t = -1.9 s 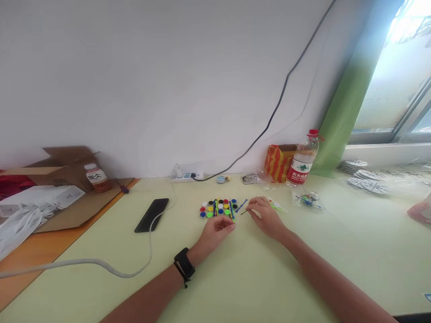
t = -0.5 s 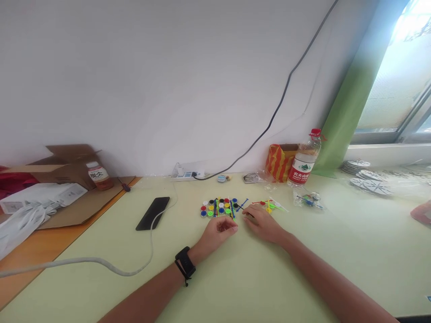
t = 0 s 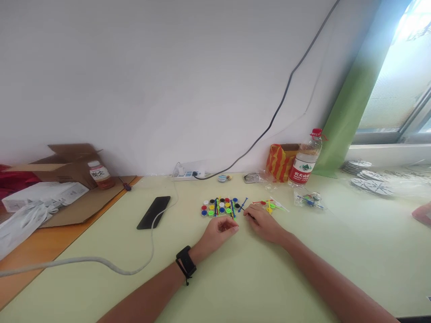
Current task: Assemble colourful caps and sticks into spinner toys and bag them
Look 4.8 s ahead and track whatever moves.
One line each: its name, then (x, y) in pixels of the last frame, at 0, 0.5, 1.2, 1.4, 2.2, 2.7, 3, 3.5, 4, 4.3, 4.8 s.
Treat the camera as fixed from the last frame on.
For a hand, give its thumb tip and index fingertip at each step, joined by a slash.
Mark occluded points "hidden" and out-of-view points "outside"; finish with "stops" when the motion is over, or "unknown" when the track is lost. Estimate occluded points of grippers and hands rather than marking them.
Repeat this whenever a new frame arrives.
black plastic stick: (247, 213) (248, 221) (241, 225) (232, 223) (233, 223) (232, 223) (232, 224) (240, 220) (238, 224) stops
black round cap: (237, 205) (241, 223) (236, 232) (234, 227) (233, 224) (234, 224) (234, 226) (235, 226) (236, 222) stops
left hand: (240, 229)/(238, 230) (240, 232)/(238, 222) (240, 237)/(240, 228) (240, 233)/(239, 227) (241, 229)/(240, 224) (240, 229)/(240, 224) (241, 230)/(241, 226) (240, 231)/(238, 227) (237, 223)/(234, 219) stops
right hand: (251, 218)/(246, 220) (255, 222)/(259, 226) (253, 222)/(251, 230) (245, 229)/(245, 232) (239, 226)/(240, 228) (239, 224)/(239, 227) (239, 226)/(239, 228) (239, 225)/(240, 223) (243, 216)/(238, 210) (245, 212)/(248, 230) (238, 224)/(239, 219)

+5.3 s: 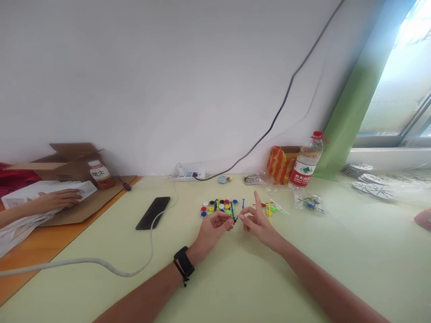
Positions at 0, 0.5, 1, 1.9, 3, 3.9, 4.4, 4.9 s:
right hand: (242, 216)/(252, 193) (244, 212)/(248, 220) (237, 225)/(234, 207) (238, 224)/(235, 208) (240, 222)/(238, 208) (238, 225)/(232, 218) (240, 220)/(249, 237) (237, 226)/(235, 220)

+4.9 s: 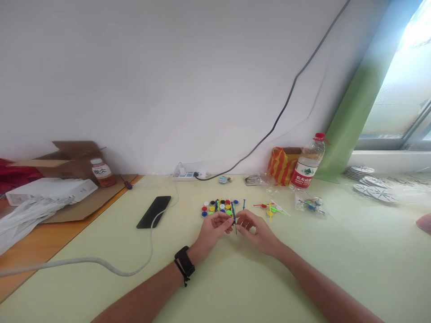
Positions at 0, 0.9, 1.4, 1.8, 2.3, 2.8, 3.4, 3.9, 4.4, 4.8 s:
right hand: (238, 226)/(236, 221) (237, 225)/(236, 220) (239, 226)/(232, 218) (240, 226)/(238, 206) (238, 225)/(241, 225) (242, 220)/(240, 217) (240, 226)/(236, 211) (238, 225)/(242, 225) (242, 220)/(241, 225) (238, 225)/(236, 216)

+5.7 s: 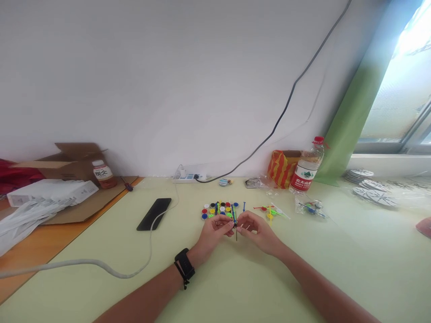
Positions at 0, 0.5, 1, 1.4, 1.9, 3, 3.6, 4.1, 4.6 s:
right hand: (237, 228)/(238, 226) (243, 220)/(252, 242) (238, 228)/(236, 219) (245, 217)/(251, 236) (237, 229)/(235, 222) (242, 220)/(249, 236) (238, 227)/(236, 219) (237, 227)/(242, 233) (240, 223)/(242, 233)

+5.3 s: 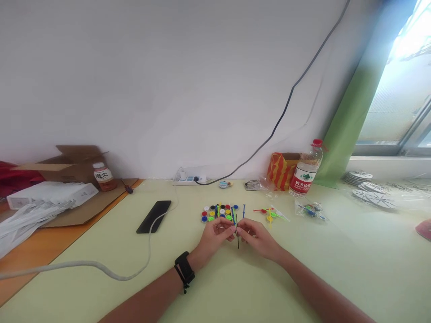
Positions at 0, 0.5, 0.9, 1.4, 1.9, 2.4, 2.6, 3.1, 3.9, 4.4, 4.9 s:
black plastic stick: (238, 232) (249, 234) (258, 223) (274, 229) stops
black round cap: (236, 231) (246, 232) hidden hidden hidden hidden hidden hidden hidden hidden hidden
blue plastic stick: (244, 212) (244, 212) (244, 212) (244, 212) (247, 221) (245, 228) (245, 230) (246, 229) (248, 211) (247, 212) (244, 207)
left hand: (238, 228)/(234, 226) (243, 239)/(239, 232) (244, 242)/(240, 238) (244, 242)/(240, 240) (244, 242)/(240, 241) (244, 243)/(240, 242) (245, 243)/(240, 242) stops
right hand: (237, 229)/(239, 235) (247, 232)/(254, 237) (260, 227)/(263, 230) (248, 229)/(244, 227) (247, 232)/(249, 234) (249, 230)/(250, 234) (249, 231)/(252, 235) (253, 231)/(255, 235) (256, 217)/(247, 216) (257, 218)/(251, 223) (250, 226)/(243, 215)

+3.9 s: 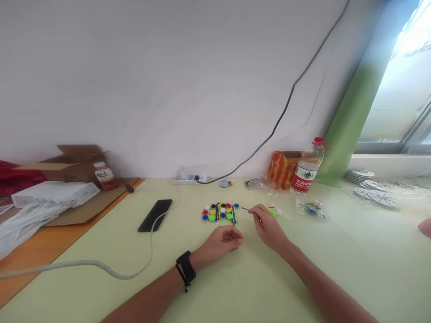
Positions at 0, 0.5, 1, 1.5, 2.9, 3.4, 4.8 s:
blue plastic stick: (248, 210) (247, 211) (244, 206) (243, 207) (244, 209) (243, 211) (242, 226)
blue round cap: (236, 205) (236, 205) (236, 205) (236, 205) (236, 205) (236, 205) (236, 236)
right hand: (256, 216)/(248, 215) (258, 217)/(251, 221) (251, 225)/(243, 214) (247, 229)/(243, 212) (248, 230)/(242, 215) (247, 231)/(241, 213) (247, 226)/(254, 230)

